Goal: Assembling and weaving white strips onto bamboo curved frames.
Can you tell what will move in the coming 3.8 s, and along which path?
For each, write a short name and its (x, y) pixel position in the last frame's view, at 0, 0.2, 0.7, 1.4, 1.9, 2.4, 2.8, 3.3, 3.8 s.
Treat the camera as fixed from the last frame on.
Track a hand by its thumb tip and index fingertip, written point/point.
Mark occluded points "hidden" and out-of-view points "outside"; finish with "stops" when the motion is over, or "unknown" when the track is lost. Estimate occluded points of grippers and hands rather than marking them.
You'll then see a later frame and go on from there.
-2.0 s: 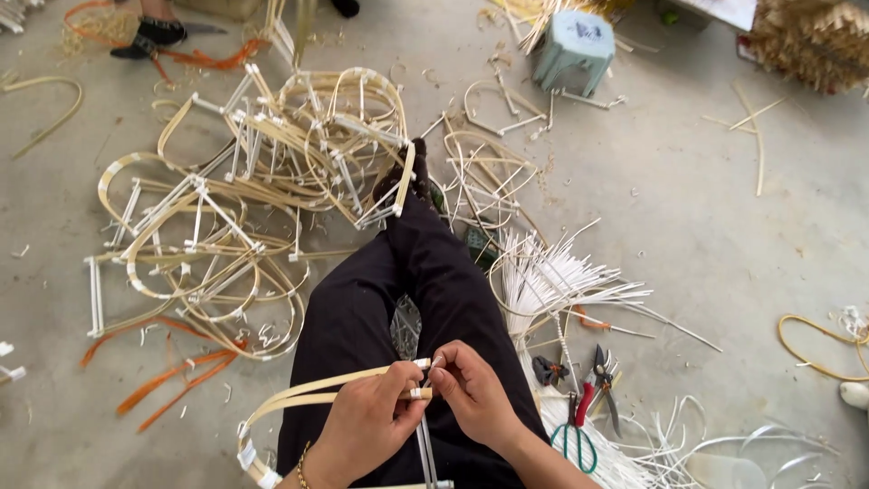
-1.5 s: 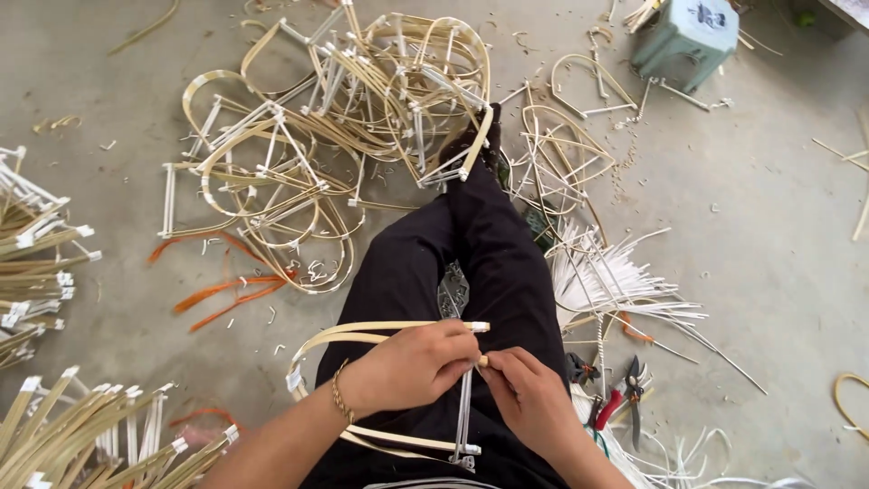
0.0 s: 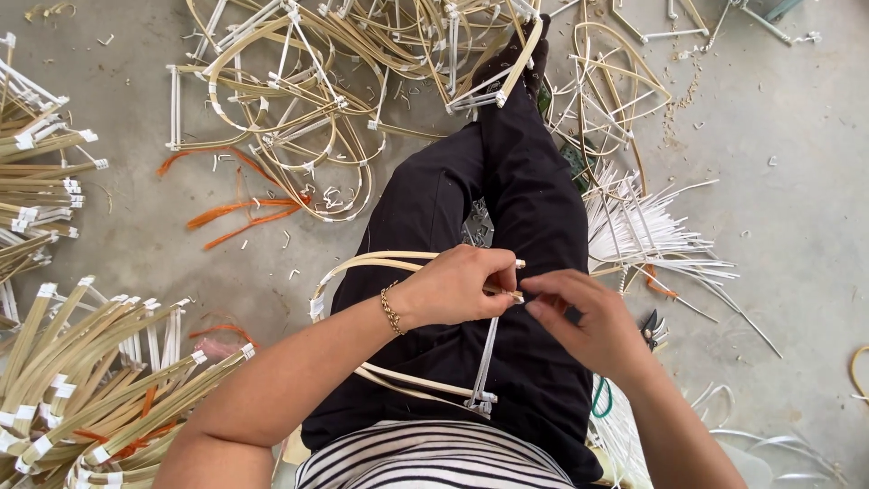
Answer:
curved bamboo frame with white ties: (401, 323) (401, 321) (400, 322) (404, 324) (405, 340) (402, 336) (416, 336) (495, 330) (485, 336)
left hand: (511, 299)/(504, 290) (511, 296)/(503, 287) (514, 314)/(507, 306) (497, 248)/(514, 243) (480, 271)/(493, 267) (480, 282)/(500, 275) (486, 281)/(506, 272) (516, 291)/(545, 279) (505, 286)/(520, 277)
right hand: (533, 306)/(529, 282) (524, 306)/(522, 282) (530, 300)/(524, 289) (531, 277)/(529, 258) (472, 284)/(497, 284) (488, 296)/(504, 302) (554, 325)/(557, 324) (614, 410)/(620, 409) (587, 416)/(617, 402)

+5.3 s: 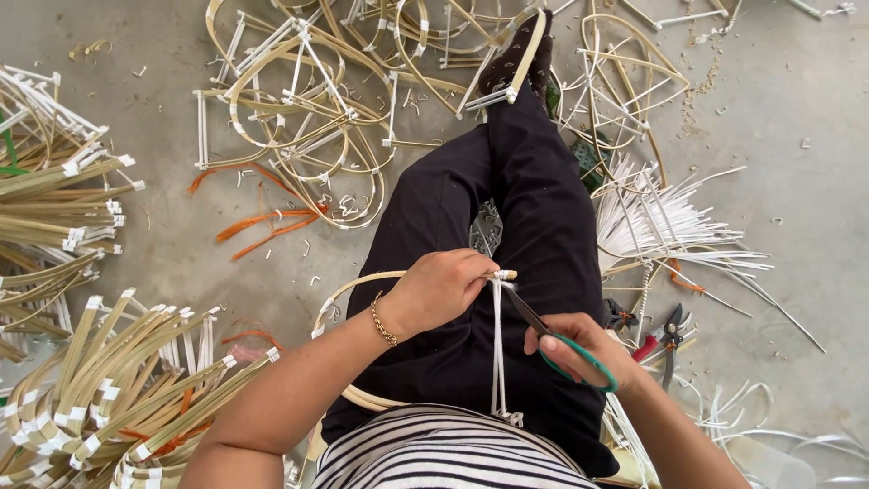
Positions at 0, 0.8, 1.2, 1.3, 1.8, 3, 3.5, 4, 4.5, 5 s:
curved bamboo frame with white ties: (405, 342) (456, 344) (414, 384) (391, 384) (405, 337) stops
green-handled scissors: (559, 345) (625, 410) stops
white binding strip: hidden hidden hidden hidden (486, 321) (520, 322) (519, 341) (512, 330) (502, 325) (496, 339)
left hand: (487, 278)/(493, 268) (516, 227)/(521, 233) (495, 379)/(494, 387) (478, 362)/(478, 368) (509, 224)/(513, 202) (504, 338)/(500, 327) (505, 351)/(502, 337) (505, 341)/(494, 335) (499, 312)/(515, 298) (515, 324)/(526, 314)
right hand: (544, 343)/(533, 353) (563, 365)/(618, 297) (461, 463)/(477, 450) (451, 449)/(467, 436) (465, 318)/(488, 359) (554, 314)/(548, 308) (559, 321)/(555, 328) (513, 339)/(509, 334) (511, 323)/(489, 335) (503, 328)/(478, 331)

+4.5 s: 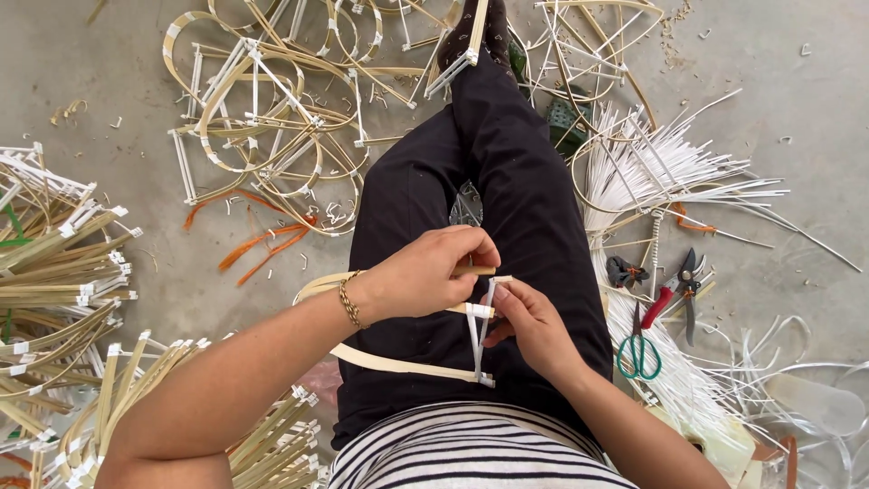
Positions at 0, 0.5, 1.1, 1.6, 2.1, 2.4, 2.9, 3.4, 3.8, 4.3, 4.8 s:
curved bamboo frame with white ties: (394, 323) (392, 329) (393, 329) (399, 329) (407, 338) (407, 338) (400, 324) (403, 334) stops
white binding strip: (492, 292) (482, 307) (482, 308) (495, 301) (502, 306) (494, 306) (485, 310) (514, 296) (510, 287) (506, 280) (507, 275)
left hand: (475, 279)/(490, 263) (492, 288)/(504, 276) (492, 290)/(501, 279) (493, 294)/(503, 284) (493, 304)/(491, 289) (487, 308)/(499, 300) (478, 281)/(483, 276) (484, 295)/(493, 292) (497, 300)/(503, 297) (497, 301)/(502, 299) (503, 285)/(507, 280)
right hand: (500, 289)/(481, 304) (491, 295)/(468, 302) (490, 296)/(469, 305) (506, 316)/(506, 317) (508, 275)/(503, 298) (484, 272)/(478, 286) (507, 296)/(511, 282) (543, 292)/(537, 294) (513, 262)/(514, 270) (500, 279)/(505, 277) (509, 270)/(511, 259)

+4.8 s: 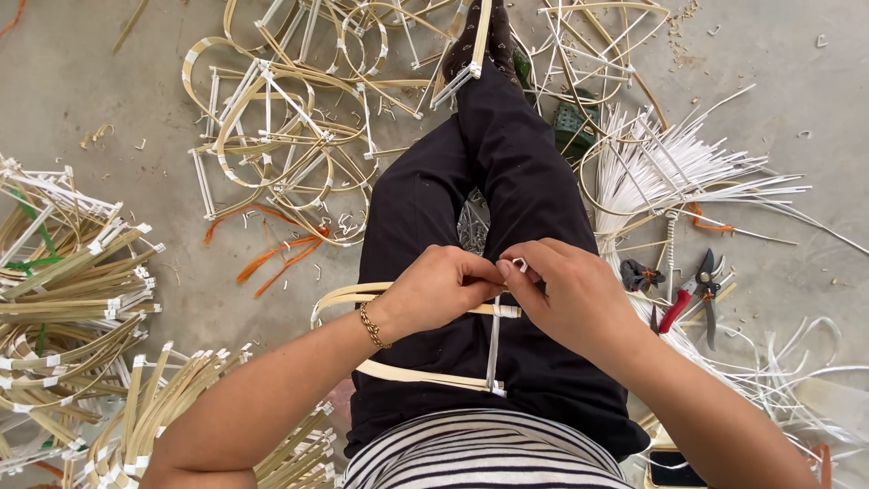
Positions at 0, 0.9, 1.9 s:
white binding strip: (505, 277) (501, 296) (497, 269)
left hand: (502, 288)/(507, 282) (491, 285)/(499, 276) (495, 293)/(485, 284)
right hand: (506, 272)/(508, 262) (526, 321)/(514, 307) (532, 306)/(518, 310)

